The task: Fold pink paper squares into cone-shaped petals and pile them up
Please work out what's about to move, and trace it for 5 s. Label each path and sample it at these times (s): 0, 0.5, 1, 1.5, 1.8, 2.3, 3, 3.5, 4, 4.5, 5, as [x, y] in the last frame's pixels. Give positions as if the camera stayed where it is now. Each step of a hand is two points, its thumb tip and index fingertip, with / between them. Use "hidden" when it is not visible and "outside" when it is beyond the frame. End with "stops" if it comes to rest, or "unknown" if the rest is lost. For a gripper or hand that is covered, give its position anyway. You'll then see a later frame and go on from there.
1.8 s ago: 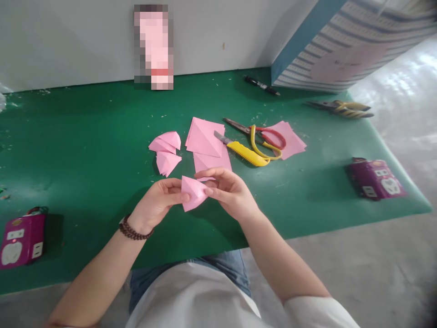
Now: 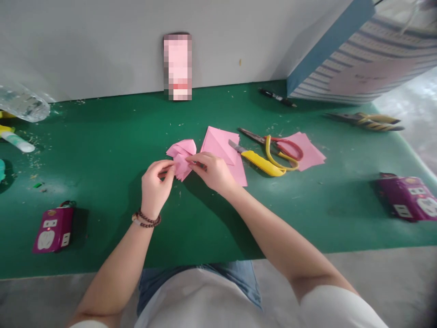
pink paper square: [232, 169] [232, 169] [232, 169] [232, 169] [232, 169] [226, 172] [231, 202] [217, 214] [211, 212] [211, 206] [209, 206]
left hand: [175, 166]/[177, 164] [179, 178]/[173, 158] [178, 179]/[175, 156] [185, 177]/[174, 164] [189, 182]/[177, 168] [184, 173]/[177, 158] [210, 200]/[215, 182] [210, 239]/[219, 229] [203, 225]/[210, 219] [208, 222]/[216, 215] [206, 232]/[218, 218]
right hand: [191, 164]/[184, 161] [192, 163]/[185, 161] [191, 165]/[185, 162] [194, 164]/[188, 162] [214, 154]/[207, 148] [232, 159]/[223, 159] [247, 207]/[244, 205] [232, 239]/[226, 216] [229, 217]/[224, 215] [227, 204]/[221, 205] [226, 203]/[222, 202]

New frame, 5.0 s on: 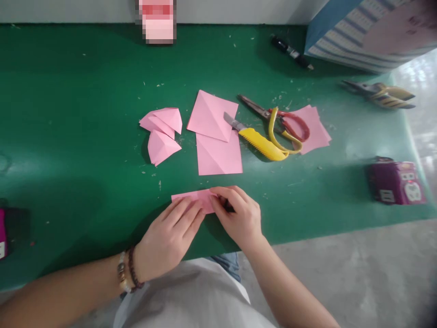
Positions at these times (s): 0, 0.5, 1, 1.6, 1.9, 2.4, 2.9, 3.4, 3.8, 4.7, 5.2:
pink paper square: [195, 200] [195, 201] [196, 201] [201, 206] [203, 205] [200, 192] stops
left hand: [191, 229]/[205, 211] [191, 228]/[205, 209] [190, 228]/[205, 210] [181, 214]/[192, 219] [193, 220]/[193, 222] [184, 205]/[198, 199] [186, 209]/[197, 204] [187, 207]/[194, 207] [186, 200]/[202, 190] [193, 201]/[199, 186] [191, 202]/[199, 187]
right hand: [216, 194]/[210, 193] [215, 193]/[211, 192] [215, 193]/[211, 191] [215, 223]/[207, 213] [220, 213]/[209, 210] [212, 189]/[208, 187] [211, 186]/[205, 184] [212, 187]/[204, 184] [211, 187]/[205, 184] [207, 242]/[207, 235] [230, 223]/[235, 217]

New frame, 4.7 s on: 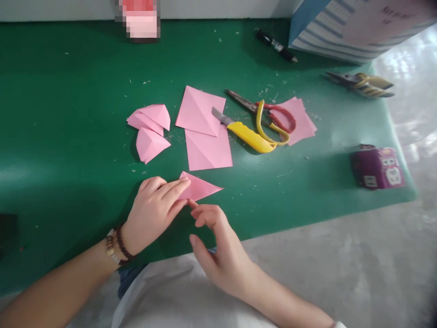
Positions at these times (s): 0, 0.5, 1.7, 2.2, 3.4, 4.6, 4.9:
pink paper square: [193, 189] [194, 189] [185, 191] [191, 188] [189, 191] [188, 194] [188, 198]
left hand: [184, 197]/[190, 181] [183, 197]/[190, 182] [182, 198]/[190, 177] [173, 191]/[189, 177] [180, 203]/[186, 202] [179, 206]/[194, 186] [177, 198]/[192, 183]
right hand: [198, 235]/[197, 228] [222, 216]/[225, 209] [195, 192]/[192, 195] [178, 206]/[175, 213] [220, 190]/[219, 190] [210, 198]/[213, 195] [209, 209]/[207, 212]

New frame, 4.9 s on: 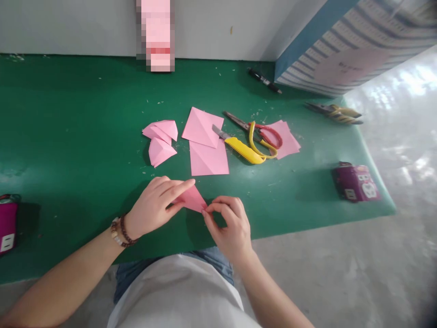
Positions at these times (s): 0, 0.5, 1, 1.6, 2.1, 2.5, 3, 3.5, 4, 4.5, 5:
pink paper square: [190, 198] [197, 202] [194, 203] [191, 192] [191, 192] [193, 192] [196, 192] [193, 193] [197, 191] [193, 193] [191, 198]
left hand: [181, 197]/[195, 184] [176, 209]/[182, 216] [184, 210]/[186, 212] [177, 195]/[193, 189] [177, 195]/[190, 189] [175, 197]/[195, 196] [184, 200]/[196, 194] [173, 197]/[196, 191] [176, 197]/[196, 190] [180, 199]/[194, 190] [179, 195]/[199, 181]
right hand: [208, 209]/[207, 211] [219, 207]/[206, 205] [212, 210]/[204, 206] [209, 196]/[199, 191] [208, 196]/[202, 190] [219, 194]/[214, 187] [218, 216]/[214, 217] [203, 197]/[203, 202] [174, 206]/[174, 213] [209, 197]/[213, 187] [209, 208]/[208, 209]

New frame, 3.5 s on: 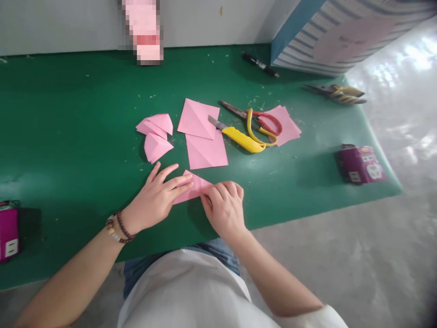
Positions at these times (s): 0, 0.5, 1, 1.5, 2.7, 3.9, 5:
pink paper square: [192, 187] [195, 184] [192, 187] [190, 192] [184, 212] [190, 200] [190, 199]
left hand: [172, 192]/[195, 184] [175, 192]/[195, 184] [179, 193]/[193, 184] [178, 190]/[196, 174] [178, 228]/[184, 223] [181, 204]/[184, 195] [180, 203]/[183, 192]
right hand: [203, 190]/[202, 195] [173, 201]/[175, 208] [209, 189]/[212, 179] [209, 200]/[209, 201] [204, 225]/[195, 223] [206, 202]/[199, 197] [206, 201]/[201, 195]

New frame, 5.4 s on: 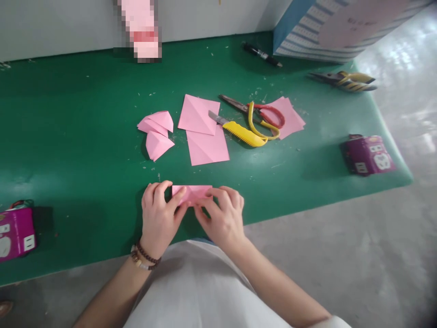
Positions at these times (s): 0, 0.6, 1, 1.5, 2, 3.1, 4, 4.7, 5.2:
pink paper square: [192, 195] [193, 196] [194, 196] [194, 190] [195, 190] [193, 190] [198, 190] [196, 207] [191, 196]
left hand: [185, 201]/[186, 189] [185, 200]/[186, 188] [186, 201]/[187, 190] [185, 195]/[187, 189] [181, 192]/[184, 192] [183, 201]/[183, 189] [184, 196]/[196, 183] [177, 216]/[184, 223] [182, 206]/[183, 206]
right hand: [200, 201]/[200, 203] [205, 204]/[204, 206] [220, 203]/[220, 204] [207, 188]/[204, 187] [198, 197]/[196, 183] [223, 190]/[222, 174] [211, 195]/[213, 194] [223, 204]/[209, 204] [208, 198]/[203, 191]

